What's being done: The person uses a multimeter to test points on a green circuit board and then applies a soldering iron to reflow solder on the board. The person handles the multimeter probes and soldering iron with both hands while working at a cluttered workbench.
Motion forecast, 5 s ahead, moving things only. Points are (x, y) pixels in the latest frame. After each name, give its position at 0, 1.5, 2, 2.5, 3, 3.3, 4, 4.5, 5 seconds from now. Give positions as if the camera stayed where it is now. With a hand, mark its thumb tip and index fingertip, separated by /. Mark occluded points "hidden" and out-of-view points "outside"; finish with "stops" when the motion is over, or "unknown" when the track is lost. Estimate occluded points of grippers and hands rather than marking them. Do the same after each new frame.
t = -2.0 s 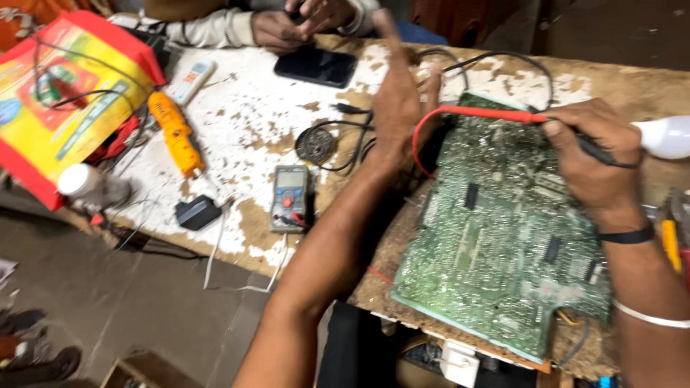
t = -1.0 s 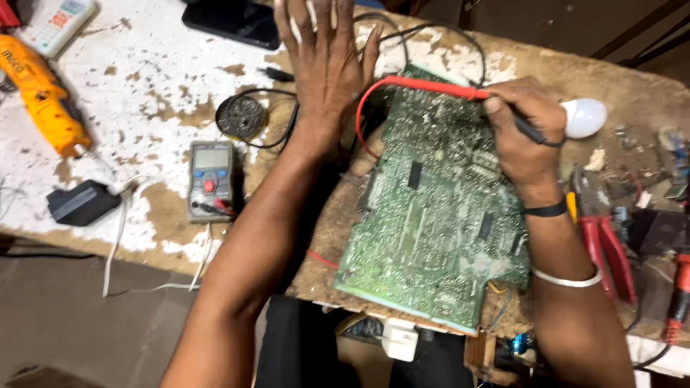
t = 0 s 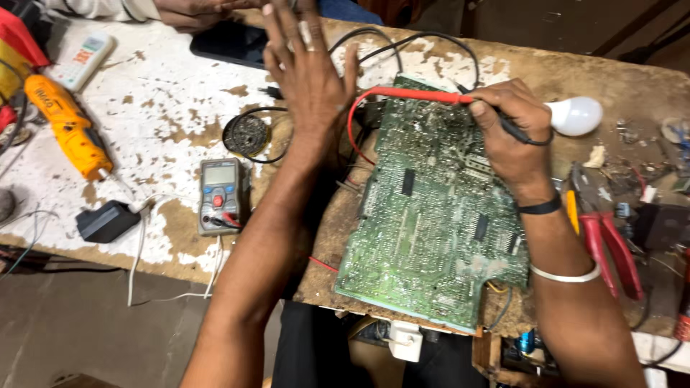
left hand: (354, 43)/outside (368, 59)/(360, 19) (377, 62)/(375, 16) (370, 49)/outside (364, 64)/(358, 18) (348, 44)/(306, 31) (381, 60)/(362, 84) (371, 53)/(348, 24) (382, 67)/(364, 88)

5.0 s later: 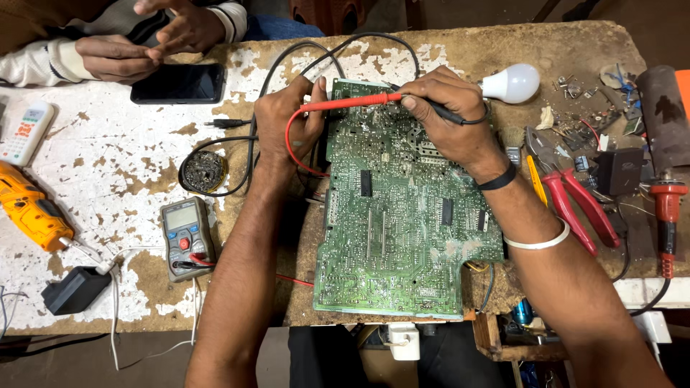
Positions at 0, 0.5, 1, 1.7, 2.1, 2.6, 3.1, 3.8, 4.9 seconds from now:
red multimeter probe: (356, 101) (356, 102) (354, 101) (352, 104) (286, 71) (305, 69) (319, 74) stops
black multimeter probe: (438, 109) (436, 107) (434, 108) (434, 109) (442, 101) (427, 93) (427, 97) (418, 100) (429, 93)
left hand: (323, 80)/(310, 103) (341, 102)/(338, 86) (333, 95)/(344, 80) (354, 102)/(355, 105) (278, 66)/(302, 54) (316, 70)/(321, 54) (330, 77)/(337, 66) (330, 79)/(336, 68) (329, 80)/(333, 73)
right hand: (400, 100)/(400, 94) (401, 100)/(400, 91) (397, 103)/(396, 95) (396, 105)/(395, 97) (412, 90)/(408, 67) (411, 94)/(408, 84) (405, 99)/(403, 94) (396, 105)/(396, 96) (411, 91)/(410, 88)

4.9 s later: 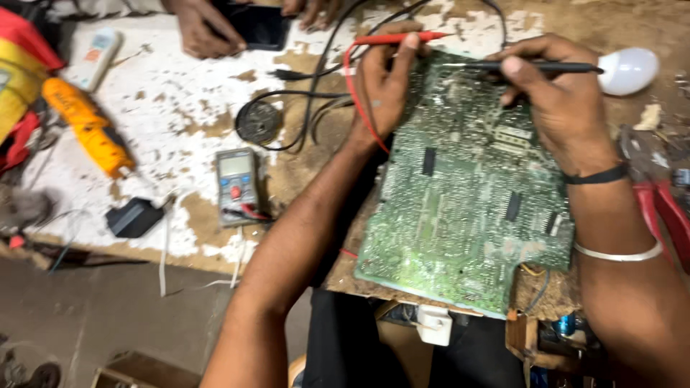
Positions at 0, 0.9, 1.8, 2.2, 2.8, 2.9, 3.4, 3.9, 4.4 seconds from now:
red multimeter probe: (401, 38) (402, 61) (406, 62) (403, 62) (405, 57) (403, 62) (403, 65) (401, 60) (404, 58)
black multimeter probe: (530, 67) (545, 73) (544, 77) (542, 76) (536, 78) (539, 79) (539, 82) (545, 72) (544, 69)
left hand: (411, 40)/(416, 31) (416, 59)/(422, 51) (421, 60)/(427, 55) (419, 62)/(427, 56) (417, 59)/(423, 52) (416, 60)/(423, 52) (413, 66)/(418, 60) (415, 63)/(422, 57) (416, 59)/(423, 53)
right hand: (508, 62)/(506, 59) (539, 68)/(533, 64) (529, 72)/(520, 66) (526, 74)/(517, 69) (522, 78)/(517, 71) (522, 79)/(517, 70) (519, 80)/(512, 74) (529, 70)/(522, 64) (526, 66)/(520, 62)

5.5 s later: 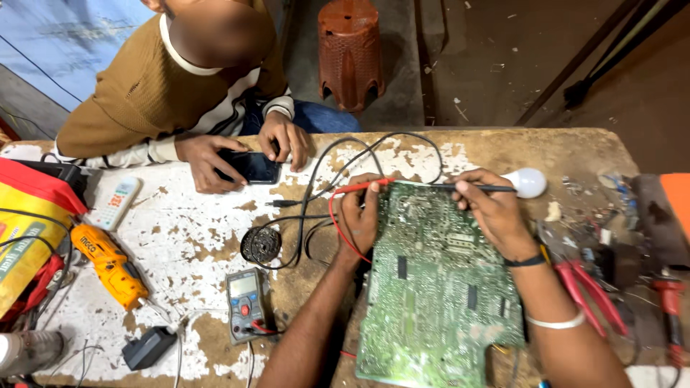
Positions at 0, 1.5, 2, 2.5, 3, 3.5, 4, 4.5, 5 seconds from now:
black multimeter probe: (472, 188) (478, 179) (373, 178) (353, 193) (355, 186) (358, 187) (352, 186) (355, 184) (361, 187)
red and black soldering iron: (671, 305) (671, 305) (671, 305) (671, 305) (671, 305) outside outside outside (613, 268)
left hand: (375, 185)/(380, 181) (369, 185)/(370, 181) (385, 197)/(361, 162) (368, 182)/(369, 174) (377, 178)/(381, 172) (378, 180)/(380, 175) (373, 180)/(375, 173) (379, 180)/(383, 173) (378, 184)/(382, 178)
right hand: (462, 187)/(457, 181) (499, 158)/(479, 174) (388, 210)/(385, 169) (620, 290)/(612, 258) outside/(669, 319) outside outside outside (607, 314)/(604, 299)

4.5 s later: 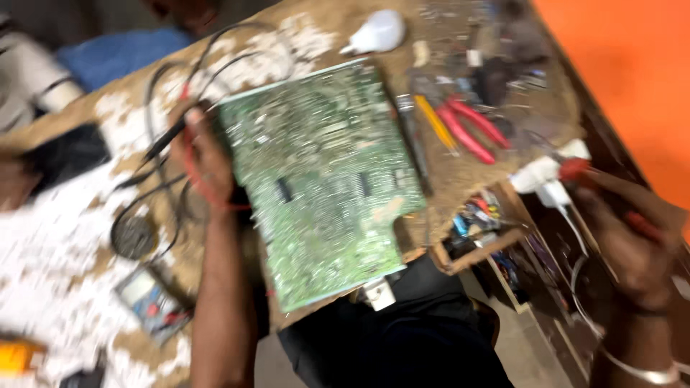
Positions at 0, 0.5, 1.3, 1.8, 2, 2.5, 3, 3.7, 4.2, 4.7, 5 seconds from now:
red multimeter probe: (188, 124) (191, 129) (208, 135) (211, 139) (212, 138) (214, 139) (214, 139) (207, 137) (202, 131) (199, 127) (198, 126)
black multimeter probe: (170, 135) (184, 133) (199, 131) (198, 132) (200, 132) (202, 134) (202, 134) (195, 133) stops
red and black soldering iron: (588, 178) (458, 106) (314, 132) (320, 130) (316, 133) (313, 137) (313, 135) (308, 133) (289, 132) (278, 138) (284, 131)
left hand: (197, 115)/(200, 101) (198, 121)/(204, 109) (207, 121)/(217, 109) (210, 120)/(220, 115) (212, 120)/(224, 115) (214, 123)/(226, 117) (214, 122)/(227, 117) (205, 122)/(213, 111) (204, 121)/(209, 106) stops
right hand: (586, 201)/(594, 182) (466, 155)/(463, 140) (331, 139)/(329, 125) (336, 141)/(334, 125) (332, 146)/(330, 128) (330, 153)/(327, 132) (330, 150)/(330, 130) (325, 147)/(323, 130) (306, 140)/(306, 129) (305, 149)/(294, 130) (310, 142)/(297, 122)

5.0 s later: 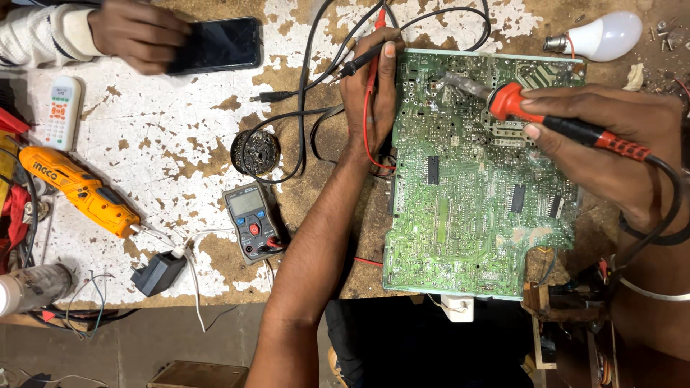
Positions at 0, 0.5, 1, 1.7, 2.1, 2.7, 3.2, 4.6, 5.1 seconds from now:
red multimeter probe: (375, 54) (375, 54) (375, 54) (367, 55) (378, 40) (372, 49) (373, 40) (395, 42) (399, 34)
black multimeter probe: (364, 58) (364, 59) (365, 58) (356, 56) (357, 47) (355, 54) (360, 46) (459, 32) (464, 46)
red and black soldering iron: (528, 110) (526, 111) (524, 115) outside outside outside outside stops
left hand: (388, 49)/(394, 36) (387, 49)/(394, 34) (387, 49)/(393, 34) (383, 42)/(387, 28) (391, 34)/(393, 21) (387, 41)/(390, 30) (389, 35)/(393, 24) (406, 39)/(428, 25) (404, 40)/(425, 8)
right hand: (529, 130)/(529, 102) (528, 132)/(526, 102) (524, 134)/(524, 113) outside outside outside (671, 107)/(672, 92) (514, 19)/(507, 12) (476, 51)/(474, 39)

